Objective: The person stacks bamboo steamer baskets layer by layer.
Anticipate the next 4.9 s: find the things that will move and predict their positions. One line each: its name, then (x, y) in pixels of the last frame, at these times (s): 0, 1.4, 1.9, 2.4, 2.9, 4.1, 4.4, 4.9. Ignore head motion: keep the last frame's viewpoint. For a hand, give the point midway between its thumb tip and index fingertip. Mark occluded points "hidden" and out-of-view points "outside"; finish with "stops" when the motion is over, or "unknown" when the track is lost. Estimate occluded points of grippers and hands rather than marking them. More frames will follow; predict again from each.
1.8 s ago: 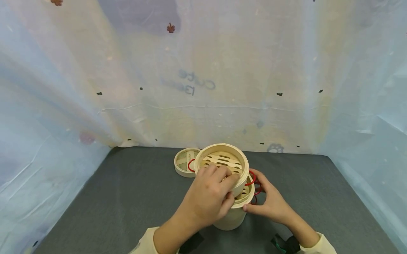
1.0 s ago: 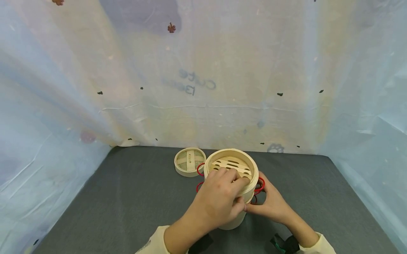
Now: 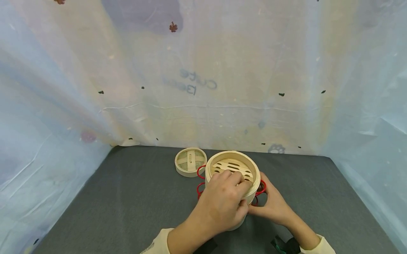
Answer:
left hand: (241, 197) (234, 183) (212, 168) (201, 164) (192, 161) (189, 167) (191, 168) (192, 170)

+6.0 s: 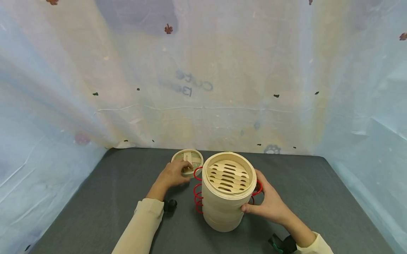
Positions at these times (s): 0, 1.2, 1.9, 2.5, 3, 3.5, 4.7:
woven bamboo steamer lid: (187, 163) (187, 163) (186, 162) (185, 156) (187, 149) (193, 141) (219, 150)
left hand: (188, 175) (188, 174) (187, 171) (186, 166) (188, 158) (193, 154) (213, 173)

